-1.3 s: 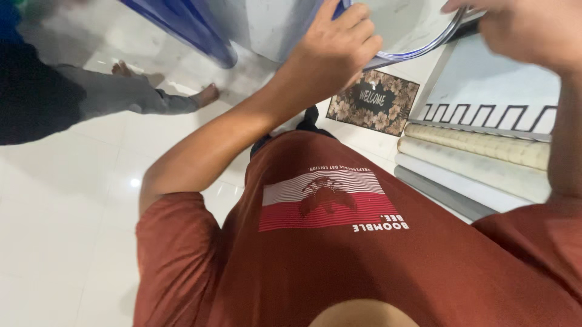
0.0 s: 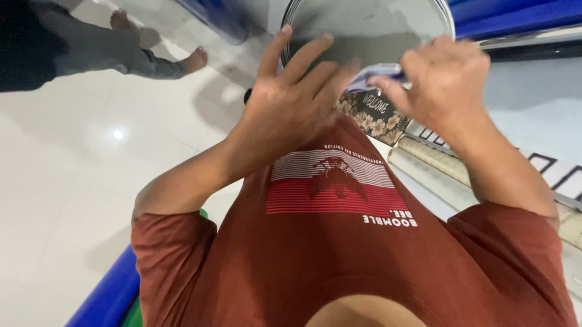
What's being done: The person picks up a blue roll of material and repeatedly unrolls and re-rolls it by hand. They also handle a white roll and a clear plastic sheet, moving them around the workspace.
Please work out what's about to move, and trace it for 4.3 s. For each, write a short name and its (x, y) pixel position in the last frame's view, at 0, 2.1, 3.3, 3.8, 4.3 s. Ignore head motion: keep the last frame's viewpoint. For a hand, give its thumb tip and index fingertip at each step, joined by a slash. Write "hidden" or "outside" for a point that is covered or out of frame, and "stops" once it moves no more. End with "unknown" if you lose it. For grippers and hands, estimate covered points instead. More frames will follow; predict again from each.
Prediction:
blue sheet roll with white inner side: (368, 38) (338, 44) (385, 41) (413, 24) (356, 70)
left hand: (331, 105)/(351, 70) (355, 88)/(330, 83) (415, 76)/(362, 106) (444, 68)/(413, 70) (297, 80)/(295, 83)

